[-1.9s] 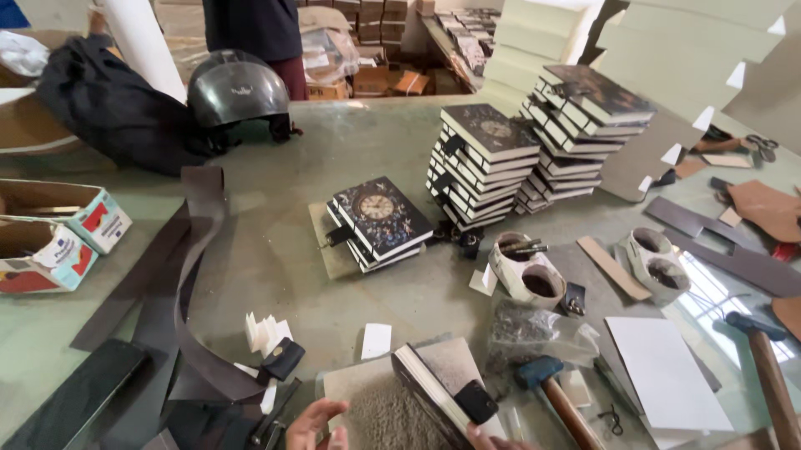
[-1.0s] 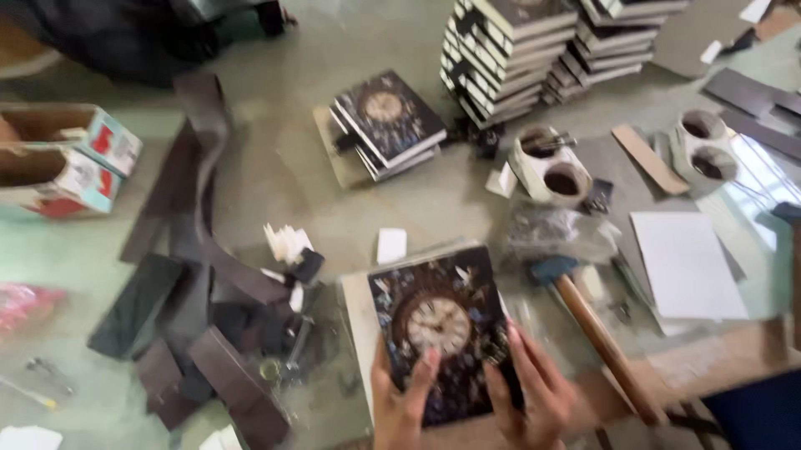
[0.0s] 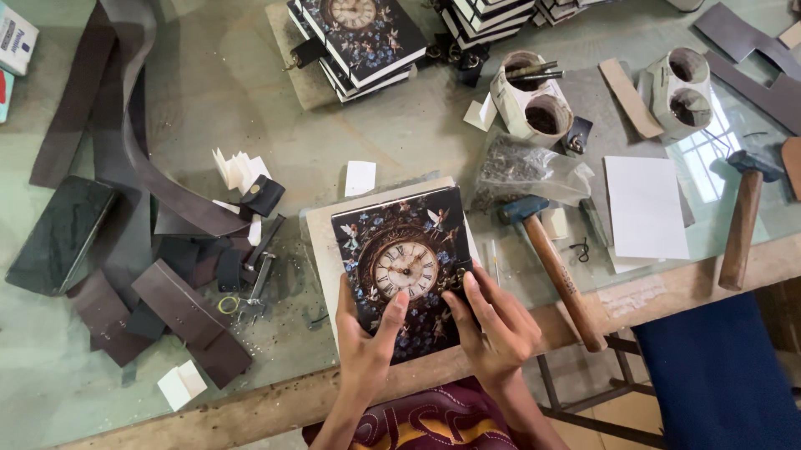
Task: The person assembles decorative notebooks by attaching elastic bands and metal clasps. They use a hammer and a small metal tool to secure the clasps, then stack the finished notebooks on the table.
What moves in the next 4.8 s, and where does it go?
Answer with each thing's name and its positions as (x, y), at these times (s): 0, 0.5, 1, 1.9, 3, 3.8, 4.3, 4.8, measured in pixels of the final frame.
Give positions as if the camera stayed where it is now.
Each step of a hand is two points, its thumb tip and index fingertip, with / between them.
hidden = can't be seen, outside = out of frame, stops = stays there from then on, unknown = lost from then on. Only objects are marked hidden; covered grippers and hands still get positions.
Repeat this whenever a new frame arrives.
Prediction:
clock-cover notebook with clasp: (405, 275) (406, 276) (418, 334) outside (360, 23) stops
clock-cover notebook with strap: hidden hidden hidden hidden outside outside (418, 328) (415, 299)
left hand: (402, 295)/(384, 265) (401, 297)/(381, 261) (408, 359)/(393, 313) (301, 385)/(290, 382) (294, 375)/(287, 372) (298, 358)/(292, 353) (399, 333)/(400, 289) (427, 324)/(385, 275)
right hand: (449, 291)/(468, 270) (448, 302)/(468, 277) (447, 343)/(451, 301) (408, 29)/outside outside outside (517, 239)/(501, 246) (480, 340)/(509, 293)

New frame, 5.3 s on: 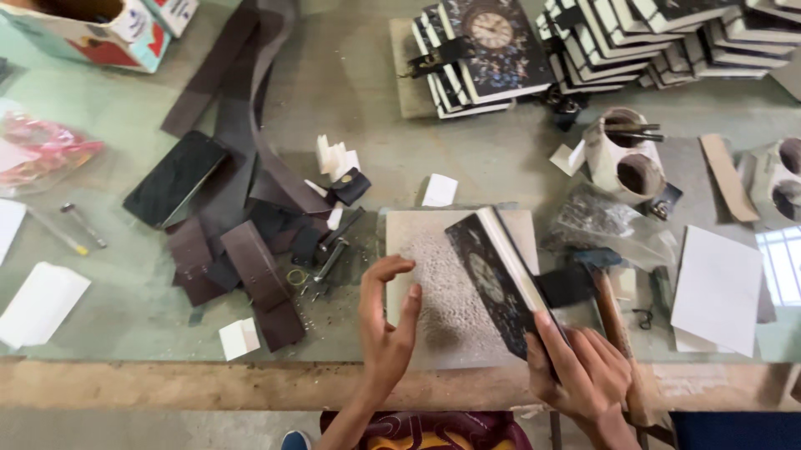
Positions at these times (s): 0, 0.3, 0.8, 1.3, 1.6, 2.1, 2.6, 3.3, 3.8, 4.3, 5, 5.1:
clock-cover notebook with strap: (503, 285) (498, 278) (484, 319) (481, 327) (483, 334) (502, 329) (490, 335) (491, 350) (485, 346) (474, 337) (446, 320) (444, 320)
left hand: (414, 290)/(409, 273) (421, 288)/(407, 261) (480, 336)/(452, 301) (471, 341)/(451, 304) (474, 341)/(453, 308) (436, 331)/(431, 301) (429, 335)/(442, 312) (461, 357)/(442, 324) (415, 340)/(418, 311) (412, 336)/(423, 311) (428, 279)/(427, 247) (445, 302)/(458, 281)
right hand: (536, 327)/(541, 307) (536, 313)/(552, 290) (490, 328)/(499, 309) (499, 332)/(499, 310) (497, 343)/(499, 317) (536, 349)/(544, 324) (521, 346)/(527, 331) (487, 346)/(484, 324) (537, 358)/(546, 341) (532, 359)/(532, 337) (475, 375)/(504, 353) (478, 373)/(511, 338)

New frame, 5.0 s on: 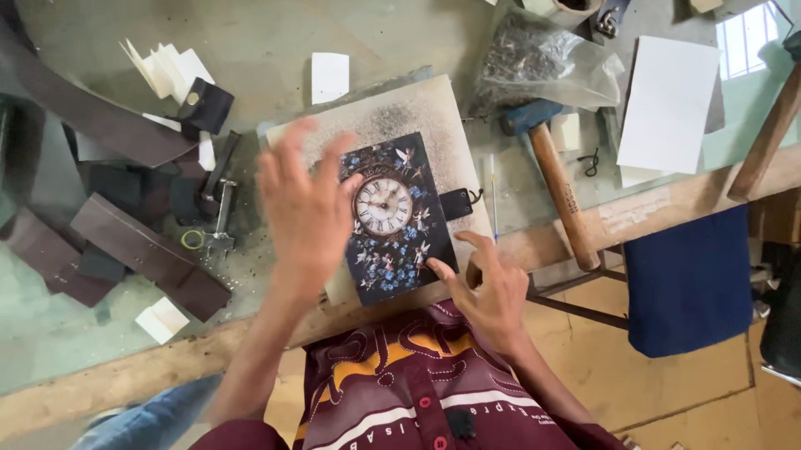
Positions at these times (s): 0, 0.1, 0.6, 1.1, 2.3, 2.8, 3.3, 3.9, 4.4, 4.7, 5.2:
thin pen refill: (493, 194) (493, 194) (493, 194) (493, 194) (493, 194) (497, 213) (502, 203) (463, 214) (456, 210) (455, 210) (498, 202)
left hand: (358, 176)/(344, 136) (387, 199)/(398, 171) (420, 226)/(425, 202) (425, 232)/(420, 202) (423, 238)/(416, 231) (425, 242)/(416, 232) (419, 241)/(412, 231) (418, 244)/(413, 231) (418, 244)/(413, 231) (418, 245)/(414, 230) (423, 242)/(416, 232)
right hand: (437, 264)/(465, 235) (439, 264)/(472, 220) (462, 214)/(465, 195) (439, 252)/(448, 208) (451, 260)/(447, 228) (508, 227)/(512, 214) (515, 206)/(518, 202) (456, 220)/(471, 218) (455, 221)/(469, 219) (458, 220)/(472, 218) (529, 206)/(539, 191)

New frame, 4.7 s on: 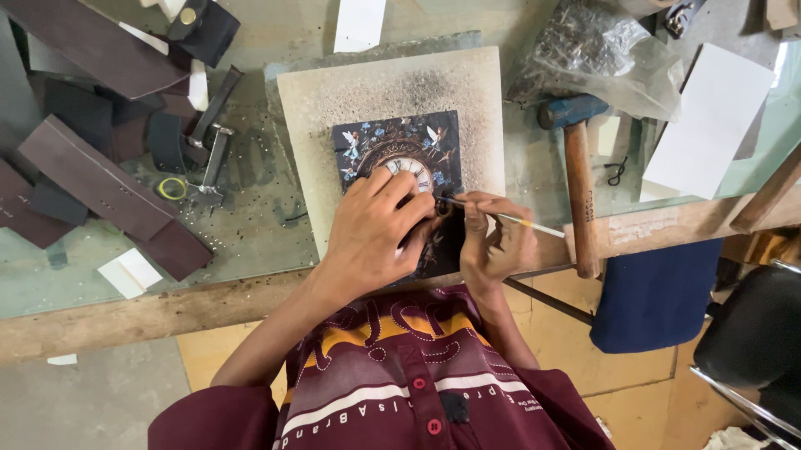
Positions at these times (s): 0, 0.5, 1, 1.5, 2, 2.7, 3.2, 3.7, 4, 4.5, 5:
clock-cover notebook with strap: (400, 196) (401, 202) (400, 203) (399, 196) (401, 196) (396, 188) (382, 210) outside (403, 40) (385, 36) (384, 31)
thin pen refill: (506, 217) (553, 210) (521, 223) (505, 212) (505, 212) (547, 170) (761, 407) (761, 407) (761, 407) hidden hidden
metal punch tool: (215, 160) (215, 160) (215, 160) (215, 160) (215, 160) (215, 160) (215, 160) (215, 160) (215, 160) (215, 160) (200, 143)
left hand: (427, 229)/(427, 212) (434, 226)/(429, 216) (427, 229)/(427, 213) (429, 227)/(427, 211) (430, 228)/(428, 211) (461, 265)/(470, 215) (345, 268)/(325, 239) (252, 135)/(285, 56) (321, 128)/(384, 97) (217, 145)/(185, 110) (209, 153)/(184, 134)
right hand: (472, 204)/(488, 204) (550, 197)/(562, 180) (477, 197)/(491, 191) (470, 199)/(483, 196) (471, 199)/(485, 196) (534, 186)/(539, 168) (548, 177)/(552, 167) (553, 181)/(560, 167) (491, 168)/(523, 129) (448, 160)/(470, 132) (447, 162)/(470, 133)

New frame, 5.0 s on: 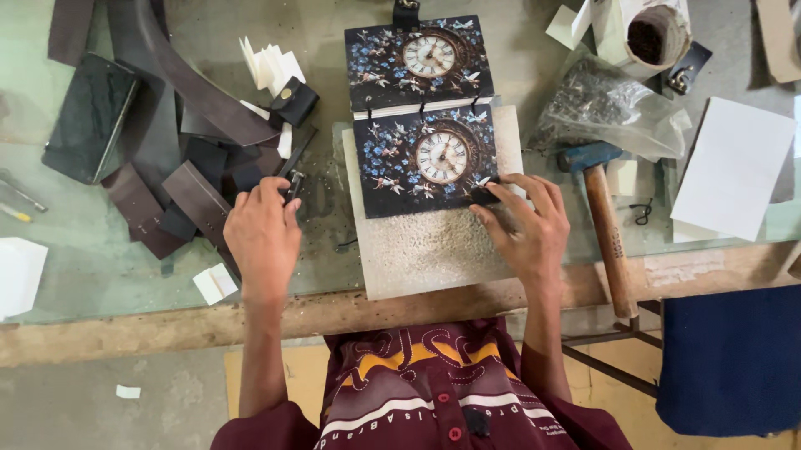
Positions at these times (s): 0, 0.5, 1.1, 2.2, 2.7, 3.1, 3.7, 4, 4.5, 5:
metal punch tool: (293, 188) (311, 176) (391, 156) (419, 147) (420, 149) (422, 151) (409, 146) (380, 133) (363, 132) (379, 134)
left hand: (296, 202)/(282, 188) (310, 172)/(331, 154) (402, 169)/(407, 145) (429, 166)/(427, 136) (433, 169)/(431, 140) (434, 169)/(432, 142) (419, 161)/(419, 141) (395, 154)/(387, 131) (379, 148)/(372, 125) (396, 155)/(390, 131)

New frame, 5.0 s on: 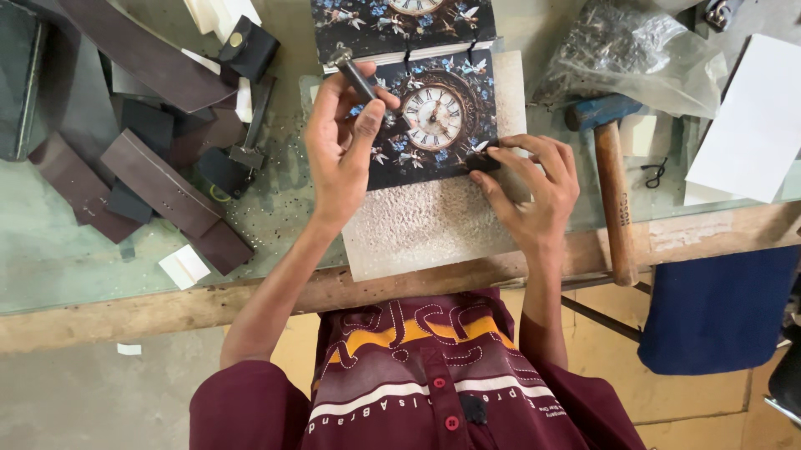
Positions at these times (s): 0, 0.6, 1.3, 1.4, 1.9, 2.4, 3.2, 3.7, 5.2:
clock-cover notebook with strap: (408, 69) (406, 72) (406, 79) (406, 80) (400, 65) (394, 71) (404, 78) (406, 85) (391, 53)
metal punch tool: (358, 82) (410, 100) (415, 104) (415, 106) (422, 110) (418, 115) (417, 110) (420, 119) (421, 121)
blue-headed hammer with wooden handle: (613, 190) (613, 190) (613, 190) (613, 190) (613, 190) (613, 190) (613, 190) (613, 190) (602, 222)
left hand: (381, 104)/(372, 71) (422, 121)/(423, 80) (426, 128)/(423, 86) (424, 128)/(421, 87) (429, 127)/(425, 93) (429, 142)/(418, 99) (429, 130)/(418, 104) (424, 132)/(414, 118) (417, 138)/(416, 123)
right hand: (475, 175)/(492, 150) (478, 173)/(493, 149) (480, 174)/(493, 151) (479, 174)/(493, 150) (483, 171)/(493, 158) (485, 179)/(496, 168) (493, 169)/(499, 152) (493, 166)/(498, 149) (581, 211)/(565, 194)

